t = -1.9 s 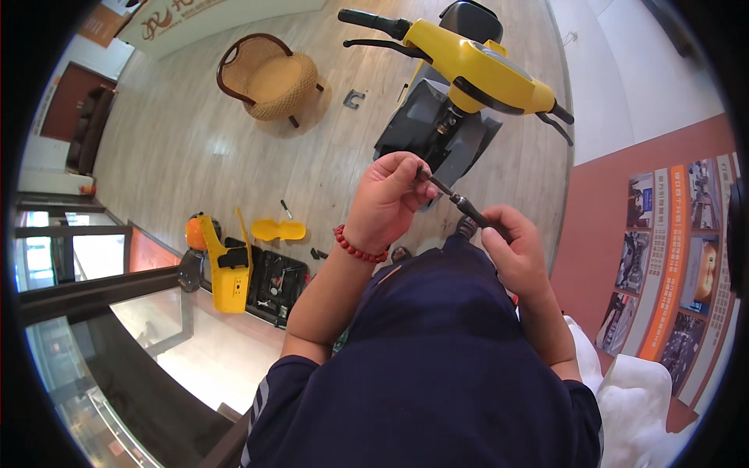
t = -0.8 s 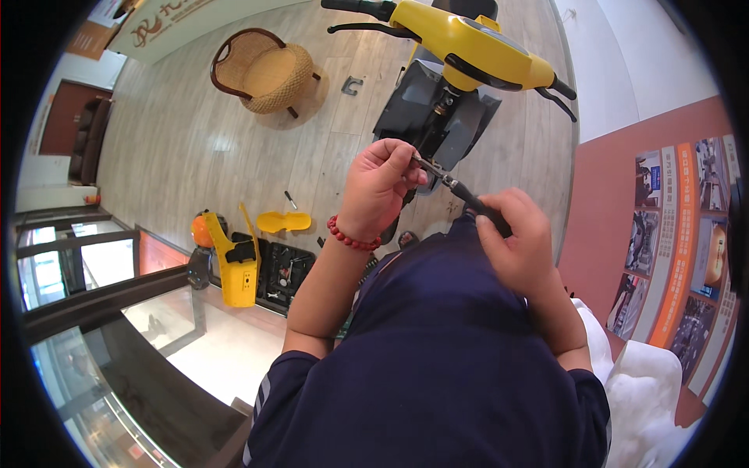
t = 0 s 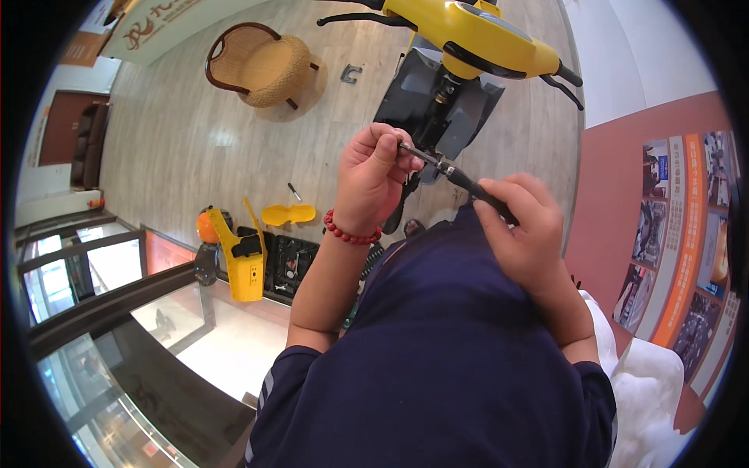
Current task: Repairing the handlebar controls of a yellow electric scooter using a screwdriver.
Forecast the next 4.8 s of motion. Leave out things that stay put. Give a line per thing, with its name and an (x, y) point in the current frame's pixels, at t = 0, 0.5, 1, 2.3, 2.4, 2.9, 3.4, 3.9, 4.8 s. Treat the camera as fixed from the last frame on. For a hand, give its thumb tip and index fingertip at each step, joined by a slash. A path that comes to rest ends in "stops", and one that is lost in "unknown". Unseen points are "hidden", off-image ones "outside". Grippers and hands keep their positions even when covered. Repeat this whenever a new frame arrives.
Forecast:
black-handled screwdriver: (458, 177) (454, 182) (452, 187) (458, 186) (458, 185) (454, 185) (445, 192) (434, 201) (433, 214)
small dark screw: (400, 144) (393, 147) (382, 150) (395, 148) (395, 148) (403, 155) (401, 161) (390, 173) (389, 186)
left hand: (388, 135)/(399, 140) (381, 137)/(395, 143) (362, 141)/(385, 144) unknown
right hand: (488, 205)/(490, 188) (483, 208)/(485, 192) (484, 214)/(485, 200) (485, 210)/(490, 195) (483, 211)/(488, 195) (478, 205)/(479, 195) (462, 208)/(458, 205) (452, 217)/(447, 210) (448, 229)/(443, 222)

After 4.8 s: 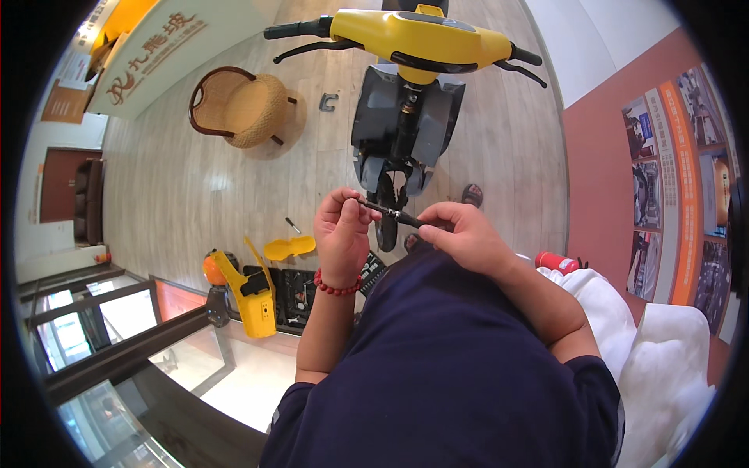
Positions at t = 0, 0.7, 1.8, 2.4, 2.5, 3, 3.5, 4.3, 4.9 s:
black-handled screwdriver: (406, 219) (410, 231) (483, 159) (483, 171) (477, 180) (472, 157) (474, 129) (472, 114) (480, 115)
small dark screw: (359, 200) (370, 209) (466, 124) (467, 122) (467, 122) (468, 121) (467, 94) (464, 78) (477, 85)
left hand: (347, 203)/(353, 194) (359, 210)/(366, 202) (460, 119)/(464, 118) (467, 133)/(474, 132) (467, 141)/(473, 140) (467, 121)/(471, 121) (463, 94)/(470, 95) (461, 80)/(467, 82) (476, 83)/(477, 84)
right hand: (424, 231)/(419, 226) (426, 245)/(422, 242) (485, 177)/(478, 174) (481, 188)/(475, 180) (475, 197)/(469, 188) (466, 174)/(462, 168) (469, 146)/(468, 140) (470, 131)/(468, 127) (474, 131)/(473, 126)

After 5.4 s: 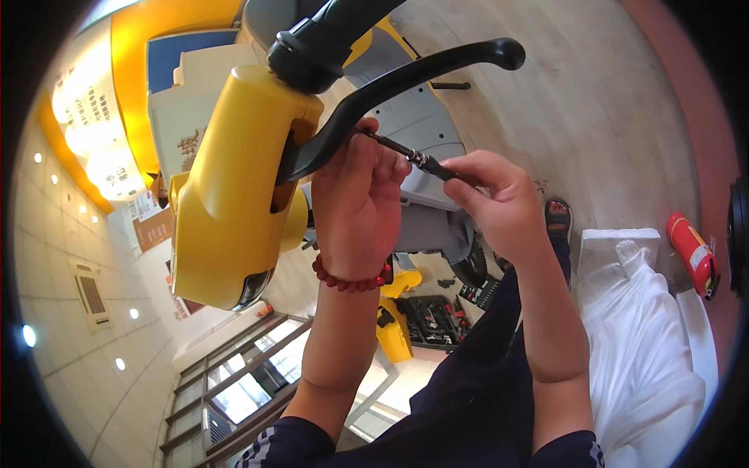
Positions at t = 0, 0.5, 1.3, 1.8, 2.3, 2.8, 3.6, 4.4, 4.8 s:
black-handled screwdriver: (431, 166) (394, 158) (386, 144) (382, 134) (365, 134) (366, 130) (379, 148) (386, 138) (390, 135)
small dark screw: (357, 129) (312, 138) hidden hidden hidden hidden hidden hidden hidden
left hand: (361, 140)/(368, 122) (309, 156)/(324, 128) (321, 149)/(320, 121) (339, 142)/(322, 119) (309, 134)/(314, 107) (340, 128)/(343, 109) (358, 123)/(359, 111) (359, 109)/(361, 116) (356, 108)/(366, 116)
right hand: (447, 188)/(444, 172) (422, 177)/(414, 162) (411, 164)/(401, 149) (403, 150)/(392, 137) (382, 148)/(370, 136) (375, 126)/(359, 118) (405, 139)/(384, 138) (406, 126)/(392, 120) (408, 114)/(389, 114)

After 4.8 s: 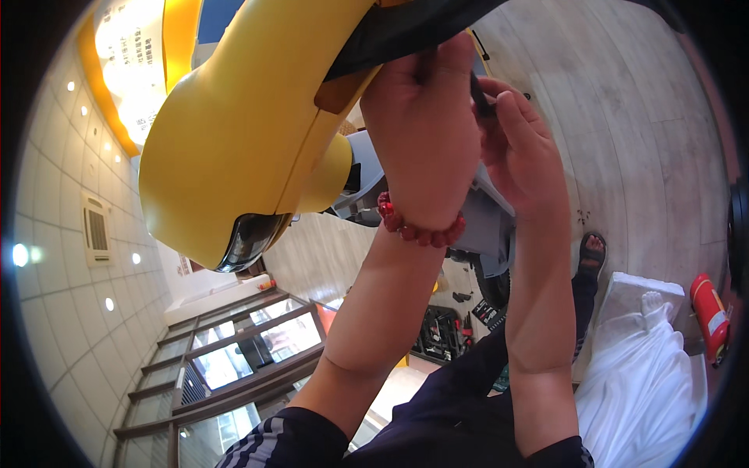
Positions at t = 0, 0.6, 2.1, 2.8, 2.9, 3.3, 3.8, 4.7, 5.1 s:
black-handled screwdriver: (477, 94) (478, 85) (455, 69) (437, 48) (433, 47) (436, 49) (449, 47) (441, 47) (441, 51)
left hand: (459, 36)/(463, 54) (462, 40)/(468, 38) outside outside outside outside outside outside outside
right hand: (496, 82)/(471, 79) (489, 92)/(465, 87) (455, 88)/(445, 78) (478, 76)/(472, 69) (472, 73)/(465, 63) (487, 67)/(476, 54) (472, 66)/(472, 55) (465, 66)/(446, 62) (463, 72)/(442, 58)

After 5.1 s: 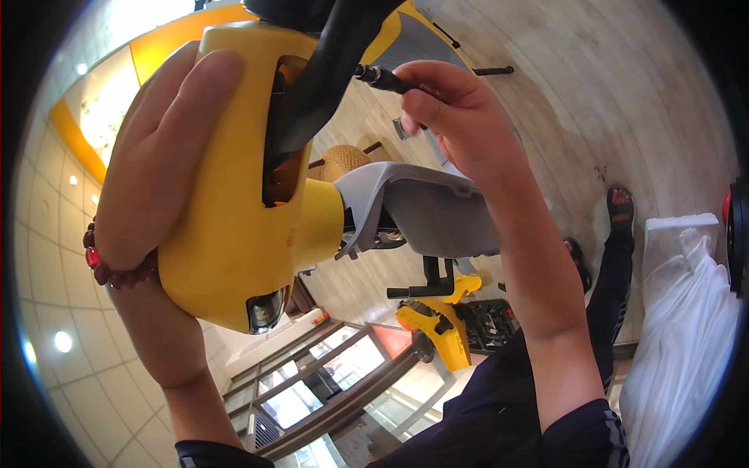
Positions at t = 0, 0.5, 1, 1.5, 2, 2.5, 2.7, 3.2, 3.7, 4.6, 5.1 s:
black-handled screwdriver: (383, 78) (387, 68) (382, 80) (384, 74) (390, 81) (396, 90) (394, 91) (389, 93) (398, 73) (363, 76) (366, 75)
left hand: (220, 52)/(261, 65) (231, 54)/(257, 60) (231, 55)/(256, 63) (230, 62)/(257, 61) (234, 68)/(256, 61) (237, 67)/(258, 60) unknown
right hand: (409, 92)/(388, 83) (398, 83)/(394, 66) (388, 102)/(364, 78) (377, 83)/(373, 73) (387, 82)/(378, 63) (366, 107)/(357, 76) (373, 94)/(359, 65) (367, 97)/(357, 78) (374, 96)/(362, 79) (365, 86)/(351, 64) (363, 87)/(349, 69)

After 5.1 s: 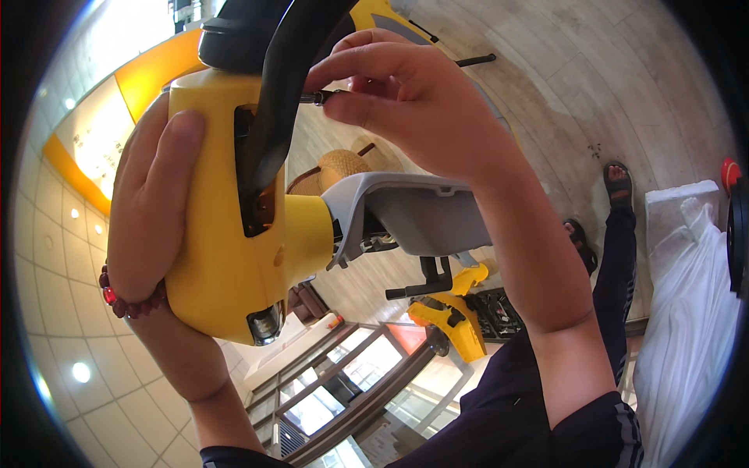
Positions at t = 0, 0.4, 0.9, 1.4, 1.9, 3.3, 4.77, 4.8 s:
black-handled screwdriver: (329, 97) (333, 93) (338, 104) (334, 97) (345, 99) (338, 101) hidden hidden
left hand: (185, 100)/(225, 98) (181, 100)/(221, 99) (185, 107)/(216, 104) (186, 109)/(221, 100) (185, 108)/(226, 105) (201, 111)/(228, 111) (238, 147)/(224, 108) (249, 159)/(226, 103)
right hand: (328, 110)/(312, 93) (340, 107)/(324, 83) (335, 124)/(321, 94) (345, 104)/(321, 90) (355, 101)/(335, 87) (338, 119)/(317, 105) (331, 124)/(323, 119) (331, 128)/(322, 121)

